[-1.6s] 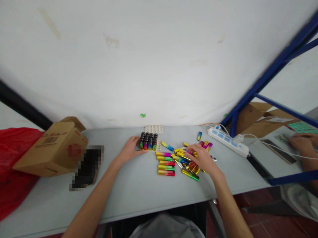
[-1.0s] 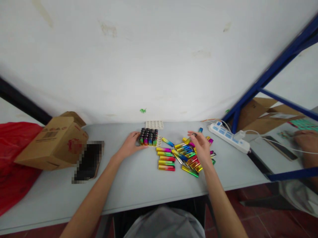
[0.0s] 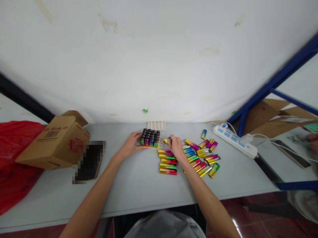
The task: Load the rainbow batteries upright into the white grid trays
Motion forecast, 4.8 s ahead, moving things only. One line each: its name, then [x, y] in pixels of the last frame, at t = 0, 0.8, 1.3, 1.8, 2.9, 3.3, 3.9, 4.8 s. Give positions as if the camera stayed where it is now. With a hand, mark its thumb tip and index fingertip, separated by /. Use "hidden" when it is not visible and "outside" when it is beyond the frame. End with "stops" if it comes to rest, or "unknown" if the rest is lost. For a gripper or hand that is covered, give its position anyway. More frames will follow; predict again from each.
rainbow battery: [169, 141] [169, 138] [165, 135] [161, 136] stops
blue and gold battery: hidden hidden hidden hidden [192, 150] [181, 144] [179, 141] [171, 140]
right hand: [170, 134]/[170, 145] [170, 132]/[165, 142] [165, 134]/[167, 133] [169, 137]/[169, 133] [188, 150]/[188, 146] [181, 138]/[179, 142] [173, 137]/[177, 145] [167, 139]/[167, 143]

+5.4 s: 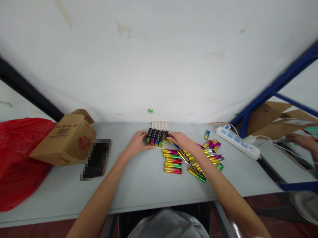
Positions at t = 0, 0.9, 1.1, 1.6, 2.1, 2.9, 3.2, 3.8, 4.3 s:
red and gold battery: [173, 171] [174, 169] [182, 152] [177, 132] [174, 140] [174, 138] [172, 137] [167, 141] [166, 139]
right hand: [166, 138]/[168, 140] [179, 170]/[176, 168] [184, 152]/[183, 150] [174, 131]/[173, 133] [173, 133]/[174, 146] [176, 132]/[169, 140] [169, 137]/[168, 140] [165, 140]/[166, 142] [175, 145]/[176, 143]

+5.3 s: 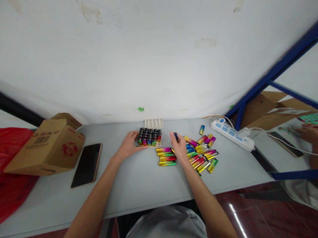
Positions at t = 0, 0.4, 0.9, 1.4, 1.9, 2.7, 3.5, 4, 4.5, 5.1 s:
blue and gold battery: [172, 141] [174, 141] [171, 142] [167, 139] [161, 141] [158, 139] [158, 139] hidden hidden hidden
magenta and gold battery: [191, 141] [191, 141] [191, 141] [191, 141] [191, 141] [191, 140] [172, 130] [167, 142] stops

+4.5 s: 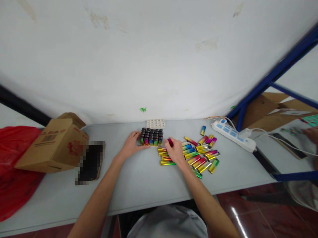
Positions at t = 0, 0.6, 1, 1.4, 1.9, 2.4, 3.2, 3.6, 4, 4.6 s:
white grid tray filled with batteries: [151, 138] [151, 138] [151, 138] [151, 138] [151, 138] [152, 138] [153, 135] [158, 125] [158, 124] [158, 127]
mostly empty white grid tray: [156, 124] [156, 124] [156, 124] [156, 124] [156, 124] [156, 124] [172, 122] [170, 140] [160, 139] [164, 143]
magenta and gold battery: [170, 142] [170, 142] [166, 139] [163, 143] [163, 143] [160, 142] [161, 139] [166, 126] [166, 126] [166, 128]
left hand: [150, 146]/[145, 135] [150, 146]/[145, 135] [150, 146]/[145, 135] [149, 146]/[145, 135] [150, 146]/[145, 135] [150, 146]/[145, 136] [151, 144]/[145, 134] [157, 132]/[151, 125] [157, 131]/[151, 124] [156, 133]/[150, 128]
right hand: [164, 140]/[169, 147] [164, 139]/[167, 146] [165, 140]/[165, 143] [161, 145]/[162, 148] [161, 145]/[164, 146] [161, 149]/[167, 149] [178, 128]/[177, 127] [177, 145]/[176, 142] [167, 144]/[165, 141] [177, 138]/[174, 138]

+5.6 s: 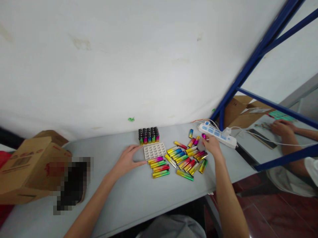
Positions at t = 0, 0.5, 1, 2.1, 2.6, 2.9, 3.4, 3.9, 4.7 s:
magenta and gold battery: [204, 138] [166, 137] [162, 145] [143, 146] stops
green and gold battery: [161, 174] [161, 174] [161, 174] [161, 174] [161, 174] [160, 176] [167, 166] [161, 141] [157, 148]
right hand: [201, 138]/[201, 138] [167, 129]/[166, 141] [157, 142]/[159, 151] [146, 145]/[147, 145] [152, 154]/[151, 149] [168, 177]/[163, 171] [173, 165]/[170, 164] [160, 134]/[160, 137] [157, 140]/[157, 151]

